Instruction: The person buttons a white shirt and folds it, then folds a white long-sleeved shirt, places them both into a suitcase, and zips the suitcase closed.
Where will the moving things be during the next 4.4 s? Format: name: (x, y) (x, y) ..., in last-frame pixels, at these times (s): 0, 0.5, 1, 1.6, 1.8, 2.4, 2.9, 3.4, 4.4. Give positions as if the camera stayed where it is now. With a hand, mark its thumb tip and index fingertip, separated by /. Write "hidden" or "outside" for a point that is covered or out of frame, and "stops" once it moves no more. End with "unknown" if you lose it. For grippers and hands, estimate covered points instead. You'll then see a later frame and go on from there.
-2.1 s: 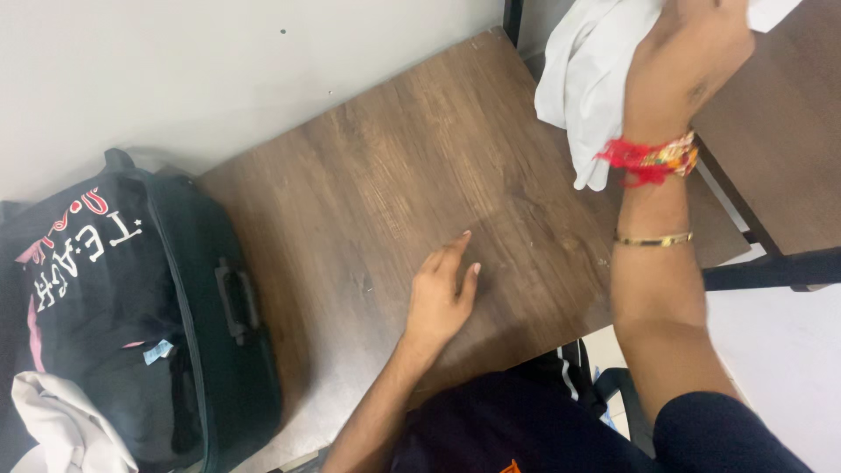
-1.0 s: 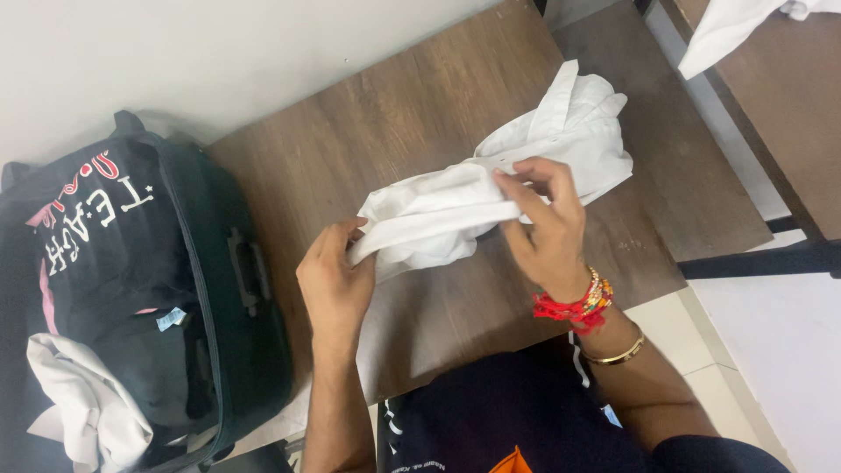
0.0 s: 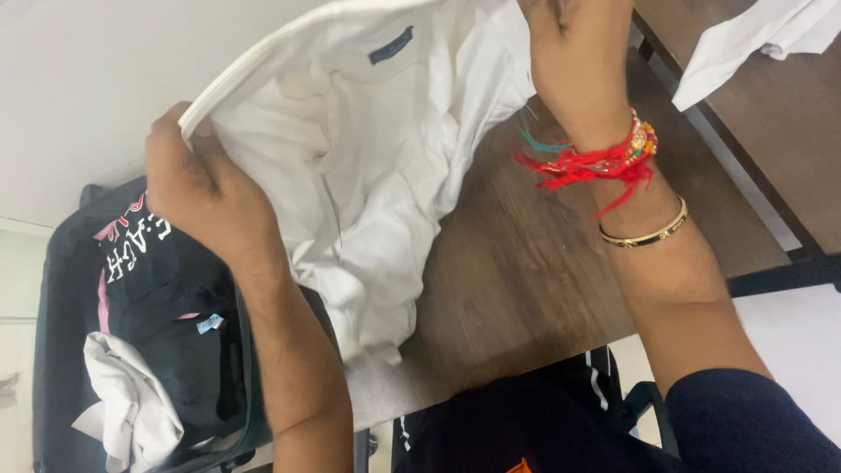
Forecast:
white collared button-up shirt: (374, 171) (447, 314) (459, 284) (466, 289) (466, 291) (473, 275) stops
left hand: (200, 120)/(202, 110) (248, 254)/(258, 255) (379, 203)/(373, 198) (332, 215)/(344, 217) (334, 216)/(337, 215) (416, 200)/(415, 180) (440, 223)/(436, 215) (446, 230)/(437, 219) (441, 229)/(438, 223)
right hand: outside (591, 126)/(573, 102) (474, 182)/(491, 152) (545, 171)/(542, 159) (535, 186)/(534, 163) (493, 170)/(496, 149) (464, 233)/(471, 214) (460, 233)/(470, 216) (471, 214)/(473, 206)

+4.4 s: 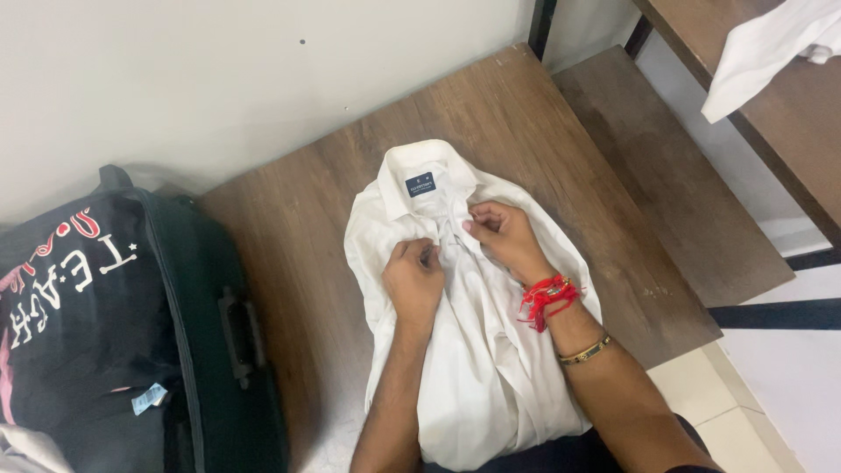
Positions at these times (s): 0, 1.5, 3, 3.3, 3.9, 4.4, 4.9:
left hand: (435, 250)/(431, 242) (431, 236)/(428, 232) (434, 230)/(429, 223) (438, 231)/(435, 224) (434, 232)/(432, 223) (428, 226)/(428, 227) (428, 229)/(416, 228)
right hand: (467, 229)/(468, 220) (442, 235)/(449, 227) (449, 226)/(452, 219) (449, 224)/(451, 216) (441, 233)/(444, 221) (435, 235)/(440, 224) (440, 230)/(441, 226)

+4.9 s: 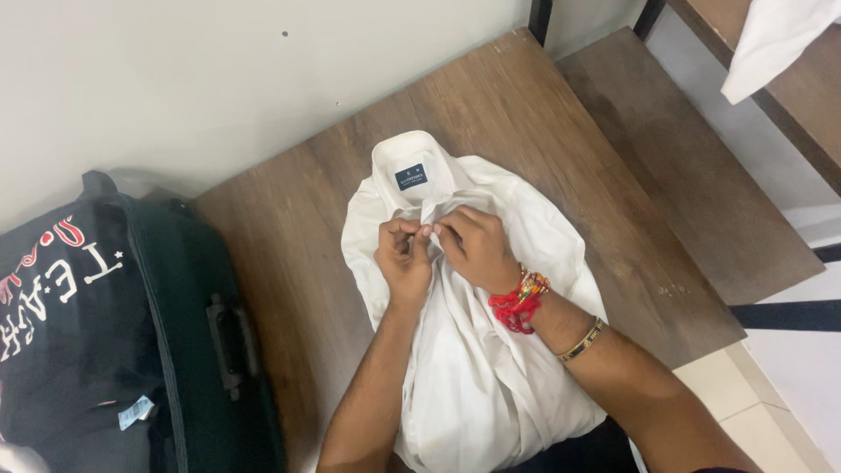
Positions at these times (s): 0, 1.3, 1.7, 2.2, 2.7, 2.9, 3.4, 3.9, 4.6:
white collared button-up shirt: (467, 302) (475, 309) (478, 309) (476, 316) (475, 314) (475, 314) (477, 311) (472, 309) (478, 294)
left hand: (428, 228)/(415, 227) (454, 288)/(446, 276) (454, 289)/(453, 282) (449, 282)/(442, 276) (444, 281)/(443, 276) (447, 282)/(445, 277) (447, 280)/(444, 276) (440, 278)/(438, 275) (444, 239)/(444, 239)
right hand: (440, 228)/(441, 225) (465, 281)/(464, 268) (464, 288)/(466, 274) (457, 282)/(461, 273) (457, 284)/(462, 271) (457, 283)/(461, 271) (467, 278)/(456, 262) (462, 274)/(461, 255) (461, 241)/(472, 234)

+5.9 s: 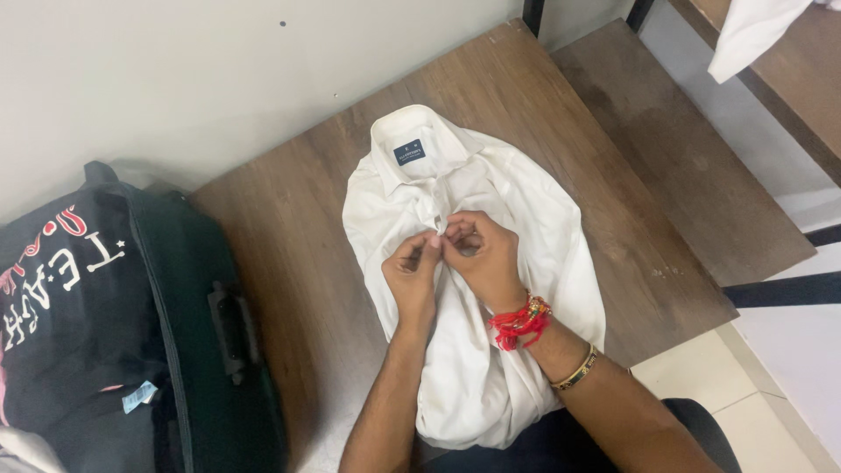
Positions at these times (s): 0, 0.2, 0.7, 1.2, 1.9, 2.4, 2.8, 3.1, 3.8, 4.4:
left hand: (434, 241)/(439, 236) (434, 238)/(436, 235) (427, 237)/(428, 241) (410, 252)/(414, 238) (431, 292)/(429, 274) (458, 300)/(456, 290) (467, 298)/(463, 293) (465, 298)/(453, 289) (450, 295)/(439, 297) (449, 295)/(449, 294)
right hand: (443, 241)/(449, 220) (437, 240)/(445, 227) (449, 243)/(439, 235) (470, 243)/(476, 238) (487, 254)/(485, 252) (467, 285)/(464, 281) (469, 281)/(468, 277) (470, 283)/(470, 277) (465, 289)/(471, 275) (460, 296)/(468, 279)

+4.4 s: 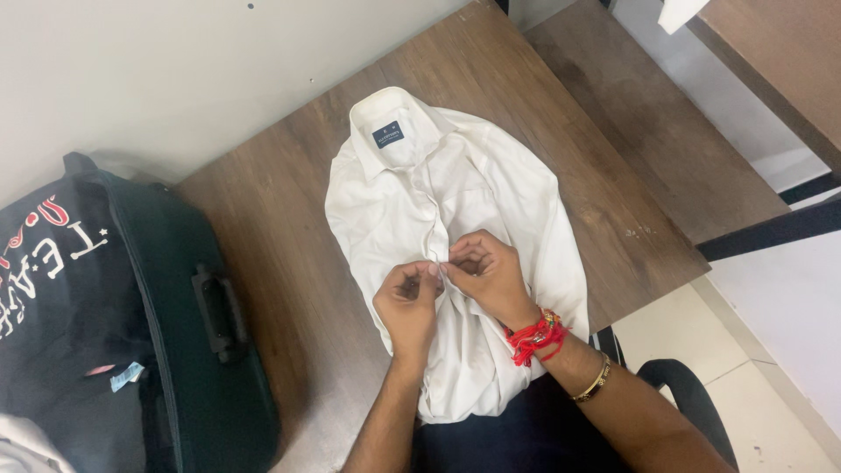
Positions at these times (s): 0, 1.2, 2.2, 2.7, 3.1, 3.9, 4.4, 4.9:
white collared button-up shirt: (453, 250) (453, 250) (457, 261) (453, 254) (455, 250) (410, 167) (411, 157) (408, 159)
left hand: (433, 267)/(433, 267) (426, 262)/(434, 262) (419, 313)/(412, 301) (457, 332)/(460, 314) (473, 338)/(464, 321) (389, 226)/(387, 226) (427, 220)/(422, 217) (420, 225)/(422, 227)
right hand: (445, 268)/(451, 251) (441, 269)/(443, 263) (476, 303)/(478, 297) (492, 320)/(482, 307) (493, 315)/(489, 305) (429, 215)/(431, 202) (436, 219)/(442, 204) (431, 225)/(435, 206)

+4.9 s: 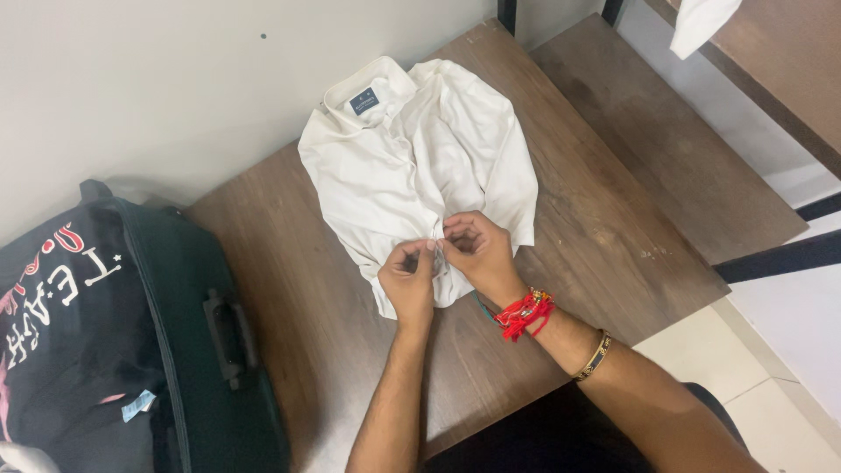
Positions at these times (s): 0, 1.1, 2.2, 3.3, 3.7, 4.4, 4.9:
right hand: (440, 244)/(445, 224) (436, 249)/(440, 228) (431, 259)/(436, 240) (433, 254)/(432, 243) (434, 249)/(438, 241) (439, 247)/(436, 236) (439, 248)/(444, 247)

